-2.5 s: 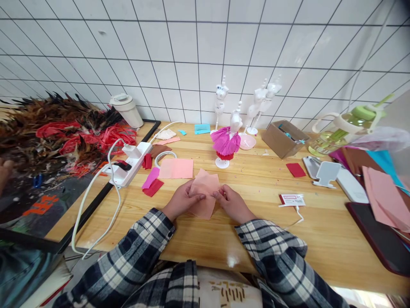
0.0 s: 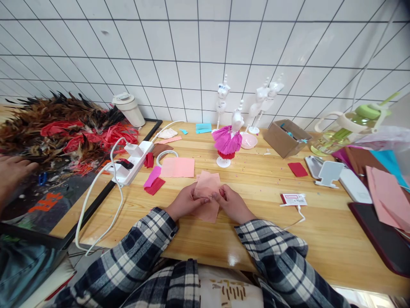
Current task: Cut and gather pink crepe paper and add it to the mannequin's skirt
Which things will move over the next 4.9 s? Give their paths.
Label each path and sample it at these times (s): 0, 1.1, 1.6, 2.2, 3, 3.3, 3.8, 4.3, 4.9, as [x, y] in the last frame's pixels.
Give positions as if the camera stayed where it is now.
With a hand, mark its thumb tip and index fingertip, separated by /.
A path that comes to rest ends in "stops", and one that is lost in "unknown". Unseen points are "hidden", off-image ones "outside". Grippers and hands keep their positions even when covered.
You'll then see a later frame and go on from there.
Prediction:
left hand: [211, 199]/[210, 188] [211, 200]/[210, 190] [211, 202]/[212, 191] [209, 196]/[210, 188] [210, 196]/[209, 189] [211, 197]/[209, 188] [210, 198]/[209, 192] [211, 200]/[207, 200] [207, 195]/[204, 180]

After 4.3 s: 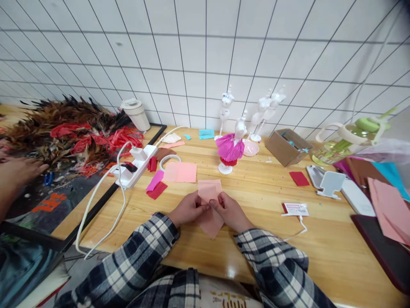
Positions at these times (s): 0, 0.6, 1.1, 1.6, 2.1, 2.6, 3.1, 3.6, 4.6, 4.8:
pink crepe paper sheet, partly cut: [210, 208] [210, 207] [210, 207] [210, 208] [212, 209] [211, 210] [211, 211] [211, 212] [207, 198] [208, 194]
left hand: [213, 206]/[208, 206] [209, 200]/[206, 185] [211, 202]/[209, 187] [211, 202]/[209, 195] [212, 203]/[211, 195] [211, 203]/[211, 193] [210, 204]/[209, 185] [210, 205]/[209, 184] [203, 193]/[198, 175] [199, 188]/[193, 173]
right hand: [211, 201]/[219, 205] [213, 197]/[220, 204] [212, 198]/[220, 204] [212, 198]/[221, 204] [211, 200]/[220, 204] [212, 199]/[221, 204] [212, 198]/[222, 205] [211, 200]/[221, 204] [219, 197]/[226, 188] [226, 198]/[226, 189]

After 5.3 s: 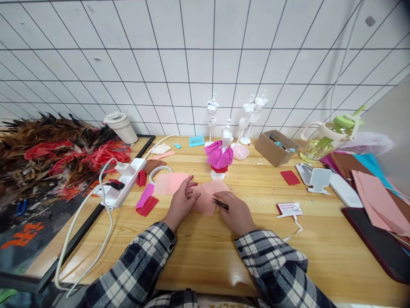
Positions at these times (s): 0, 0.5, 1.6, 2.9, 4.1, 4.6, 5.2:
long folded pink crepe paper strip: [170, 183] [174, 180] [206, 200] [213, 231] [200, 212] [202, 210] [204, 211]
small dark thread snips: [220, 204] [219, 204] [226, 194] [230, 200] [222, 207] stops
left hand: [199, 191]/[192, 176] [168, 183]/[167, 182] [204, 195]/[200, 193] [198, 232]/[213, 221] [207, 209]/[208, 194] [205, 207]/[207, 195] [208, 209]/[210, 197]
right hand: [222, 205]/[215, 196] [220, 207]/[213, 202] [215, 196]/[220, 195] [218, 206]/[224, 201] [222, 196]/[221, 215] [222, 196]/[221, 217] [219, 198]/[220, 218]

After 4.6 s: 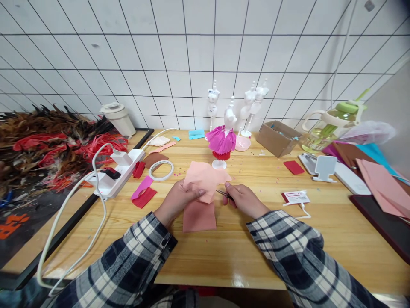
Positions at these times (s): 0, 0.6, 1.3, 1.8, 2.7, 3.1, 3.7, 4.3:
long folded pink crepe paper strip: [204, 193] [205, 194] [206, 195] [206, 195] [207, 197] [207, 197] [207, 198] [208, 201]
left hand: [207, 192]/[208, 181] [209, 194]/[211, 183] [209, 192]/[209, 183] [212, 194]/[211, 182] [214, 196]/[212, 183] [214, 196]/[213, 184] [215, 197]/[213, 186] [218, 200]/[216, 190]

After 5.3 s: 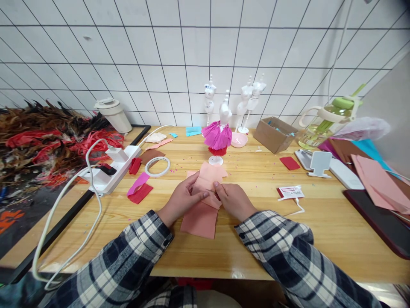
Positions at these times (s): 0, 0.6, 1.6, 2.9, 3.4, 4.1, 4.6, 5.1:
small dark thread snips: [211, 191] [210, 191] [210, 192] [210, 191] [210, 192] [219, 188] [229, 186] [226, 185]
left hand: [212, 194]/[209, 171] [213, 195]/[208, 170] [213, 199]/[206, 171] [211, 194]/[200, 167] [211, 196]/[199, 167] [200, 183]/[186, 160] [210, 201]/[212, 193] [204, 184]/[207, 183]
right hand: [215, 183]/[218, 201] [213, 184]/[217, 201] [213, 184]/[216, 201] [213, 184]/[215, 201] [213, 185]/[216, 199] [205, 197]/[209, 193] [216, 184]/[223, 186] unknown

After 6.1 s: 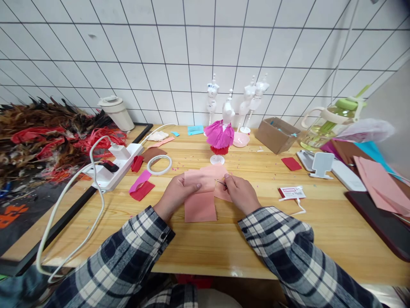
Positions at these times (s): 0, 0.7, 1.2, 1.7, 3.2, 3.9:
small dark thread snips: [222, 183] [222, 182] [222, 183] [220, 185] [215, 189] [215, 189]

